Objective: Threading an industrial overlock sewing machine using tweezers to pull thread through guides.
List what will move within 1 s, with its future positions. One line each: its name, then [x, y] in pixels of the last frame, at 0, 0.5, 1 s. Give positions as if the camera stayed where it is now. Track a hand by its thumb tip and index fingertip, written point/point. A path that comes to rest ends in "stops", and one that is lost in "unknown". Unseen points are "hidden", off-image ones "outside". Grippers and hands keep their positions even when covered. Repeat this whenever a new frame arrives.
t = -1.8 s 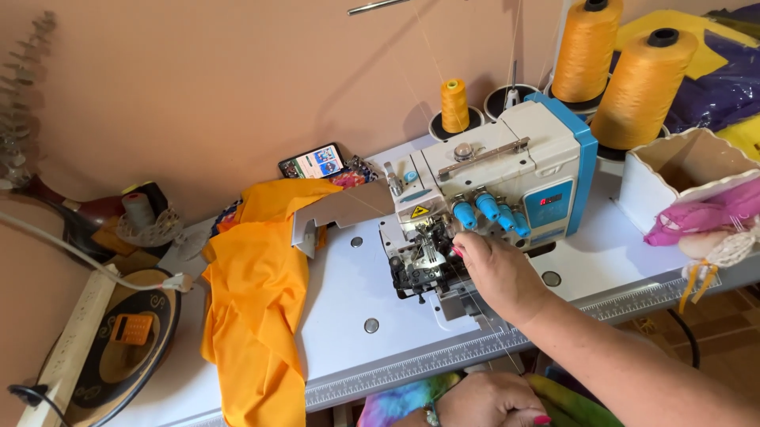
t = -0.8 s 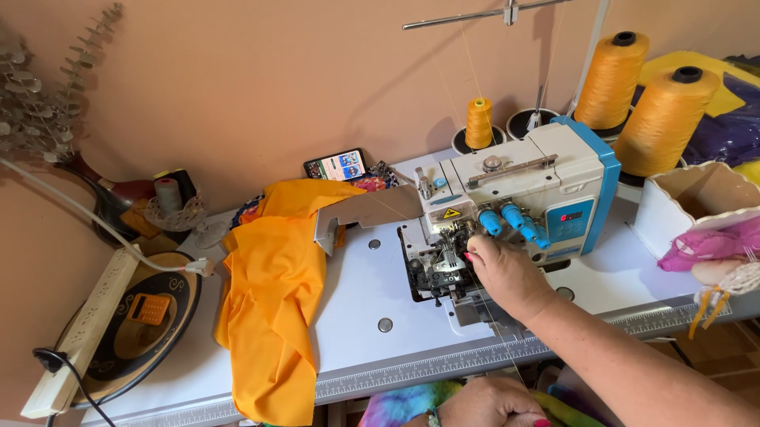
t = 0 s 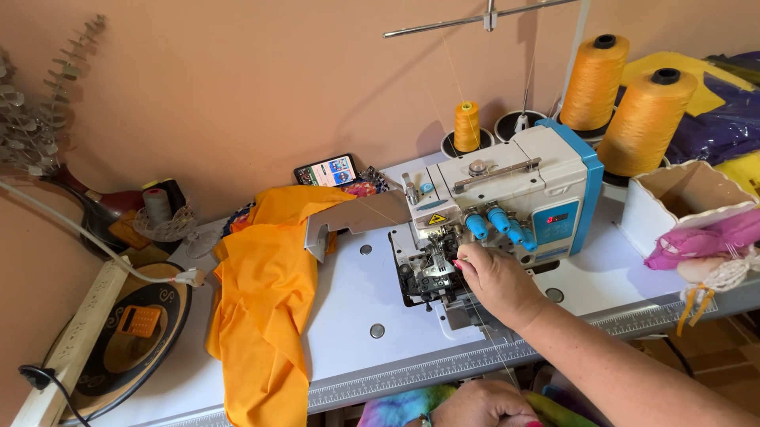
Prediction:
metal tweezers: [455, 253] [476, 283] [478, 292]
yellow thread strand: [494, 344] [493, 323] [486, 310]
left hand: [537, 420]/outside [565, 403]/[562, 403] [562, 397]/[569, 391]
right hand: [461, 263]/[465, 261] [482, 282]/[485, 274] [486, 290]/[494, 281]

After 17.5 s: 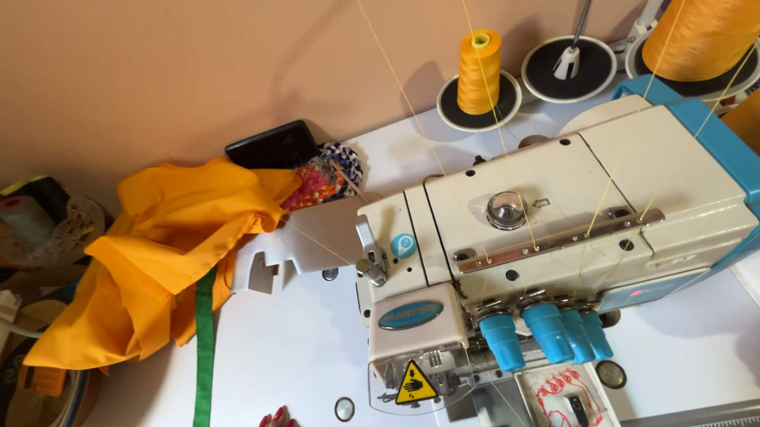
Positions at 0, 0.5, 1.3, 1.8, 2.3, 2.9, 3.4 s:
metal tweezers: hidden hidden outside outside [604, 425] [636, 380] [619, 388]
yellow thread strand: hidden hidden outside [500, 416] [516, 391] [533, 357] [531, 368]

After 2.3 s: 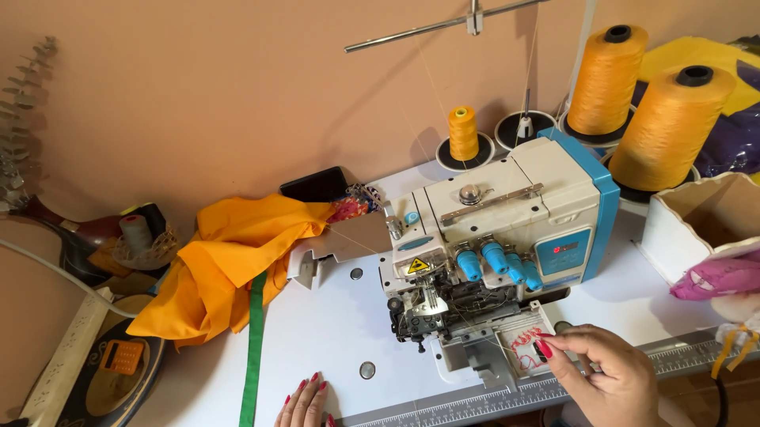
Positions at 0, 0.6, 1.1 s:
metal tweezers: [553, 337] [587, 329] [575, 335]
yellow thread strand: [496, 323] [514, 319] [513, 326]
right hand: [550, 350]/[551, 343] [573, 336]/[571, 325] [568, 344]/[567, 336]

